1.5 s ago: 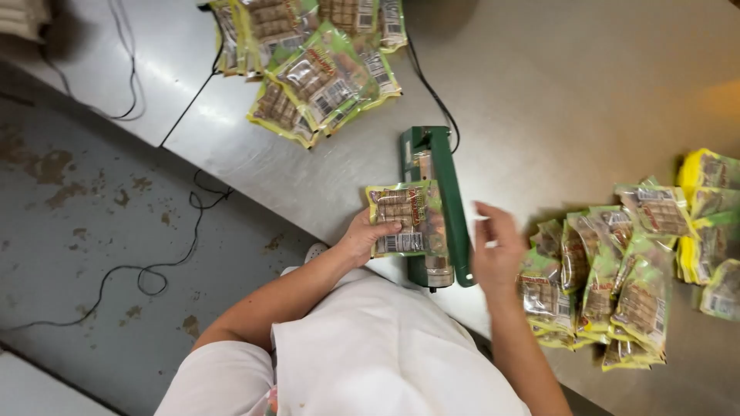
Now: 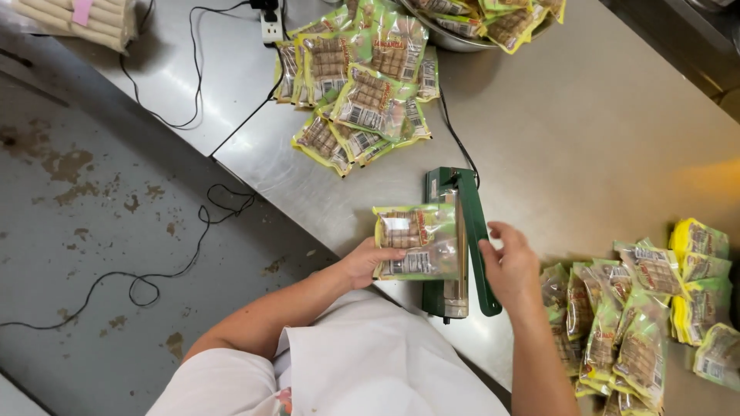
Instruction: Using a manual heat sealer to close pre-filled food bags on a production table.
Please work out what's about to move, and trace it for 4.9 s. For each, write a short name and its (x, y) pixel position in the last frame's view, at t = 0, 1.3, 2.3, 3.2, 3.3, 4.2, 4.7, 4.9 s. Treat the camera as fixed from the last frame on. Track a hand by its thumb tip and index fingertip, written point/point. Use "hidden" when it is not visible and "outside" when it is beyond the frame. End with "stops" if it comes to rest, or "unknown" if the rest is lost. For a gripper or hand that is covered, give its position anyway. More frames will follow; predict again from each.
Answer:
green-yellow sausage bag: (416, 243) (430, 249) (390, 147) (368, 81) stops
green-yellow sausage bag: hidden hidden (589, 293) (596, 302) (595, 299) (415, 252) (431, 250) (425, 248)
left hand: (406, 256)/(410, 246) (438, 257)/(435, 247) (398, 164)/(381, 137) (384, 244)/(389, 238) (372, 247)/(376, 241) (400, 257)/(408, 246) (437, 263)/(431, 249) (432, 261)/(427, 246)
right hand: (482, 244)/(491, 228) (476, 267)/(468, 250) (592, 319)/(597, 313) (581, 306)/(594, 312) (591, 312)/(593, 311) (475, 238)/(478, 220) (479, 259)/(479, 244) (472, 264)/(472, 252)

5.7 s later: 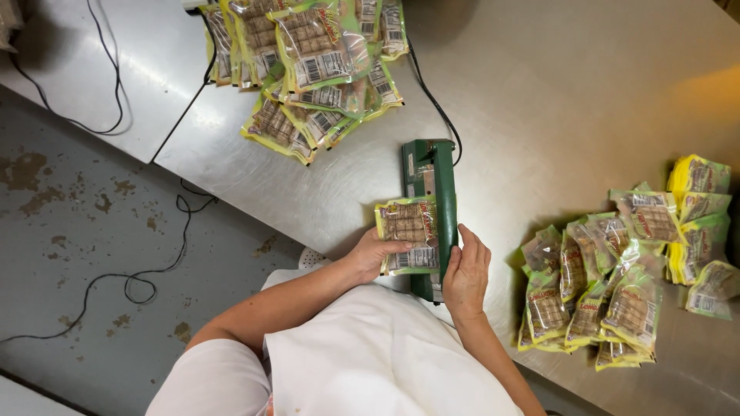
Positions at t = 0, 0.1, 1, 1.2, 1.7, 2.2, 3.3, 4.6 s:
green manual heat sealer: (435, 220) (434, 219) (444, 236) (444, 236) (444, 236) (440, 233) (437, 221) (442, 228)
green-yellow sausage bag: (409, 236) (408, 236) (364, 162) (326, 35) (308, 21) (308, 21) (308, 21) hidden
green-yellow sausage bag: hidden hidden (591, 256) (589, 253) (524, 231) (401, 244) (417, 237) (325, 26)
left hand: (420, 251)/(412, 232) (420, 251)/(413, 233) (365, 179)/(327, 146) (348, 62)/(260, 2) (418, 179)/(429, 196) (387, 258)/(389, 240) (420, 251)/(415, 235) (340, 59)/outside
right hand: (457, 249)/(460, 226) (457, 247)/(460, 225) (568, 268)/(611, 260) (587, 273)/(599, 266) (588, 246)/(583, 236) (459, 246)/(472, 219) (466, 247)/(457, 227) (552, 234)/(563, 229)

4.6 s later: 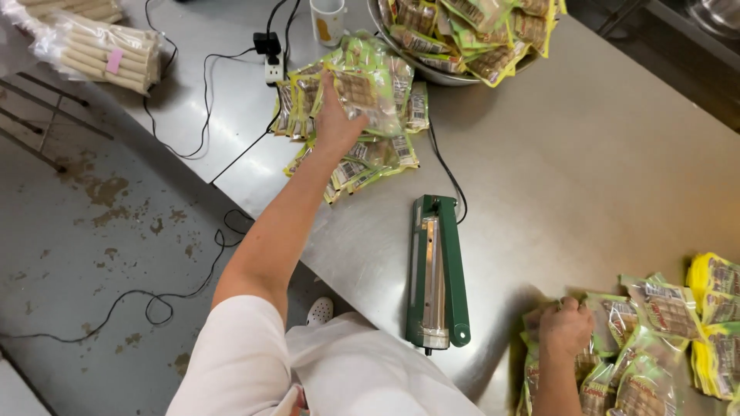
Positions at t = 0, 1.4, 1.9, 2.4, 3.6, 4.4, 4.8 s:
green-yellow sausage bag: (555, 335) (352, 267) (348, 273) (398, 286) (411, 285) (411, 277) (407, 154)
left hand: (366, 118)/(322, 70) (340, 250)/(322, 242) (326, 259)/(320, 250) (377, 284)/(382, 269) (412, 277)/(413, 263) (405, 276)/(405, 260) (406, 155)/(403, 144)
right hand: (553, 303)/(566, 301) (410, 310)/(397, 309) (355, 284)/(358, 279) (443, 280)/(450, 265) (459, 297)/(454, 277) (474, 295)/(481, 276) (506, 332)/(510, 324)

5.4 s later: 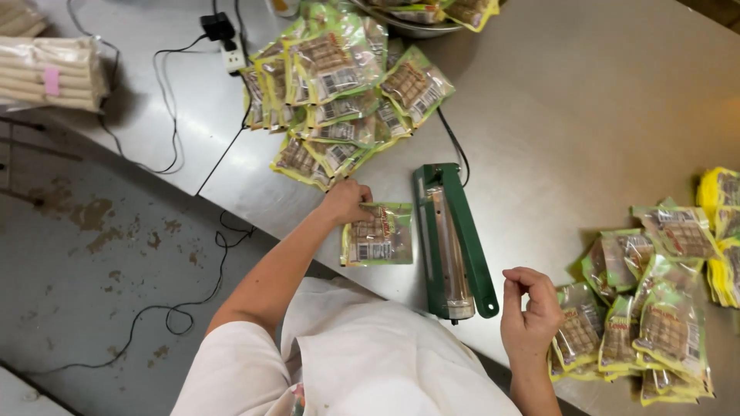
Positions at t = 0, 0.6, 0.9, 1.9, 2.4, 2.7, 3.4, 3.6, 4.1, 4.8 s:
green manual heat sealer: (452, 242) (452, 242) (452, 242) (442, 236) (443, 231) (442, 231) (454, 238) stops
green-yellow sausage bag: (377, 235) (378, 246) (364, 237) (421, 249) (422, 248) (423, 249) (398, 227) (387, 157) (416, 88) (416, 88)
green-yellow sausage bag: hidden hidden hidden hidden hidden hidden hidden hidden (625, 312) (652, 257)
left hand: (372, 219)/(368, 205) (368, 239)/(369, 223) (336, 245)/(368, 234) (428, 260)/(428, 246) (430, 256)/(428, 245) (430, 258)/(427, 246) (390, 241)/(382, 221) (390, 170)/(367, 148) (395, 156)/(390, 134) (401, 250)/(407, 234)
right hand: (513, 281)/(507, 276) (389, 260)/(405, 248) (387, 250)/(387, 248) (473, 258)/(473, 238) (475, 260)/(472, 236) (474, 260)/(472, 235) (520, 260)/(533, 241) (515, 284)/(520, 269) (601, 291)/(599, 285) (654, 273)/(666, 271)

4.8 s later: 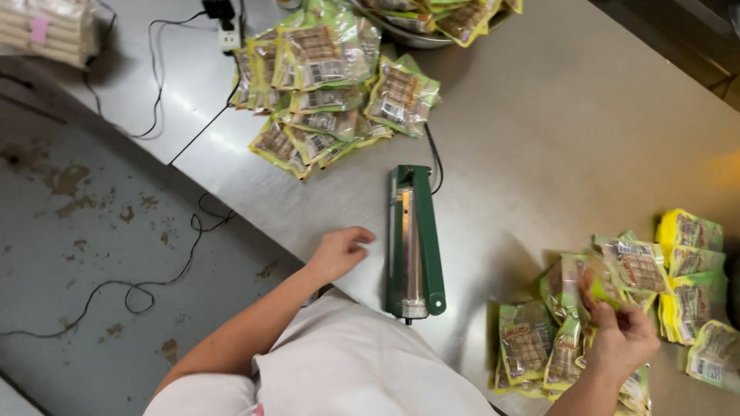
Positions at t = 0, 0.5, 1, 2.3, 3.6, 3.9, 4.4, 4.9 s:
green-yellow sausage bag: (601, 289) (373, 265) (390, 254) (385, 252) (382, 91) stops
green-yellow sausage bag: (632, 263) (632, 263) (632, 263) (632, 263) (632, 263) (631, 260) (486, 228) (376, 255)
left hand: (364, 252)/(372, 237) (358, 263)/(364, 254) (388, 252)/(387, 245) (392, 256)/(387, 244) (358, 110)/(375, 88) (345, 201)/(353, 186) (386, 245)/(393, 244) (363, 270)/(367, 254)
right hand: (601, 304)/(612, 303) (421, 245)/(419, 232) (426, 263)/(424, 244) (428, 262)/(423, 242) (576, 260)/(579, 262) (610, 285)/(618, 278) (551, 246)/(549, 238) (431, 248)/(433, 230)

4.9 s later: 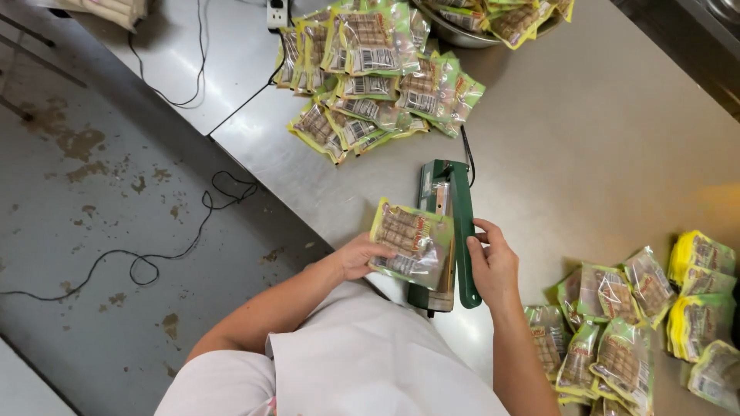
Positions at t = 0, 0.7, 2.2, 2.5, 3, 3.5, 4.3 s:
green-yellow sausage bag: (412, 243) (420, 232) (399, 194) (430, 61) stops
green-yellow sausage bag: (607, 294) (607, 294) (607, 294) (617, 298) (596, 244) (405, 221) (416, 237)
left hand: (399, 256)/(403, 241) (421, 249)/(418, 234) (395, 208)/(383, 183) (422, 77)/(396, 27) (415, 123)/(420, 97) (390, 215)/(394, 208) (423, 229)/(418, 221)
right hand: (473, 239)/(475, 223) (464, 252)/(459, 232) (567, 244)/(588, 238) (589, 268)/(597, 266) (609, 254)/(619, 249) (452, 248)/(473, 222) (456, 254)/(457, 238)

